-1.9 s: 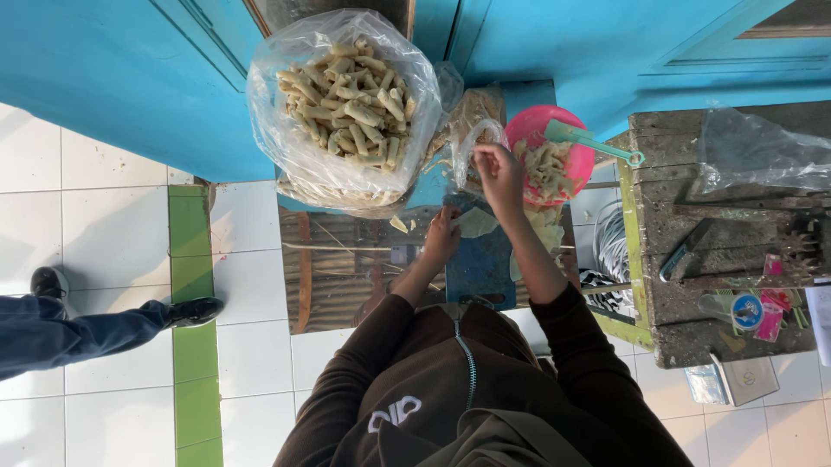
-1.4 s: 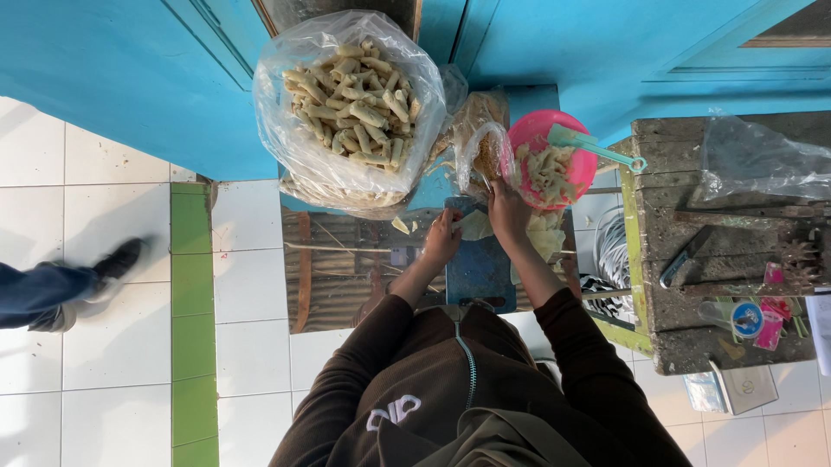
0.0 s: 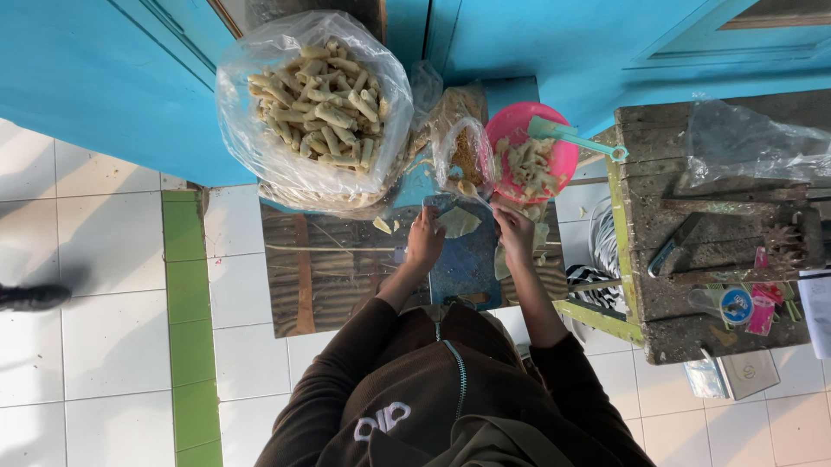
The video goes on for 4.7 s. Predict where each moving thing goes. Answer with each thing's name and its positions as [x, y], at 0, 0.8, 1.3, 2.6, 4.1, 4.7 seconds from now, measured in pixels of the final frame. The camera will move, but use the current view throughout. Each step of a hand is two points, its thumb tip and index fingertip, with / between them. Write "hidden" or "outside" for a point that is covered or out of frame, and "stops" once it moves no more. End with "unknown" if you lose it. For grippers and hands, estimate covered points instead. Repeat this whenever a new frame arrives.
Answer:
pale strip of filling: [479, 197] [475, 232] hidden hidden hidden hidden
left hand: [443, 228]/[435, 210] [438, 231]/[436, 213] [446, 239]/[441, 216] [450, 223]/[448, 221] [449, 229]/[447, 225] [451, 219]/[443, 209]
right hand: [494, 210]/[492, 204] [491, 238]/[489, 231] [472, 226]/[489, 219] [459, 226]/[461, 221] stops

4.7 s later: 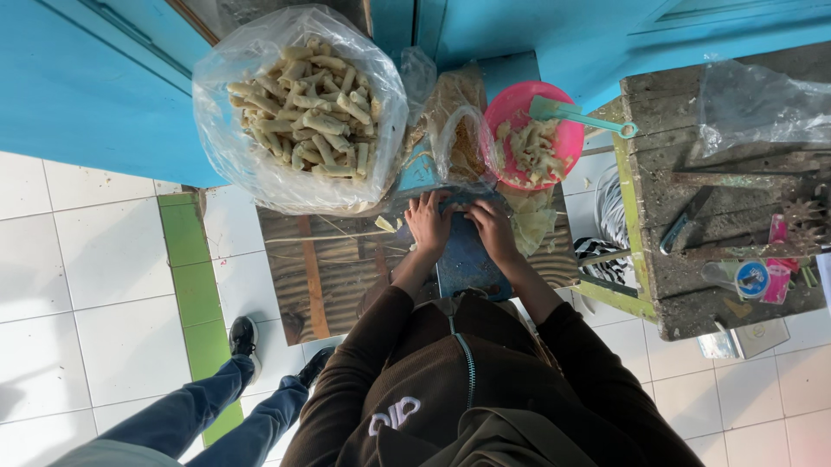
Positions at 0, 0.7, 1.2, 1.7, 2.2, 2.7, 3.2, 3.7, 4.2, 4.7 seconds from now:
thin pale pastry wrapper: [460, 211] [445, 219] [374, 93] hidden hidden hidden hidden hidden hidden hidden
small pale wrapper scrap: [384, 224] [384, 224] [384, 224] [396, 215] [408, 206] hidden hidden hidden hidden hidden
left hand: [454, 204]/[445, 195] [448, 214]/[442, 199] [448, 236]/[439, 221] [389, 216]/[395, 190] [416, 200]/[410, 184] [425, 224]/[412, 200] [414, 211]/[401, 192] [410, 204]/[405, 193] [397, 190]/[396, 184] [403, 186]/[401, 181]
right hand: [469, 212]/[465, 203] [455, 218]/[452, 212] [396, 184]/[399, 148] [484, 278]/[485, 261] [478, 261]/[478, 246] [413, 162]/[405, 133] [413, 190]/[401, 178] [424, 216]/[413, 199] [417, 194]/[414, 190] [521, 174]/[516, 164]

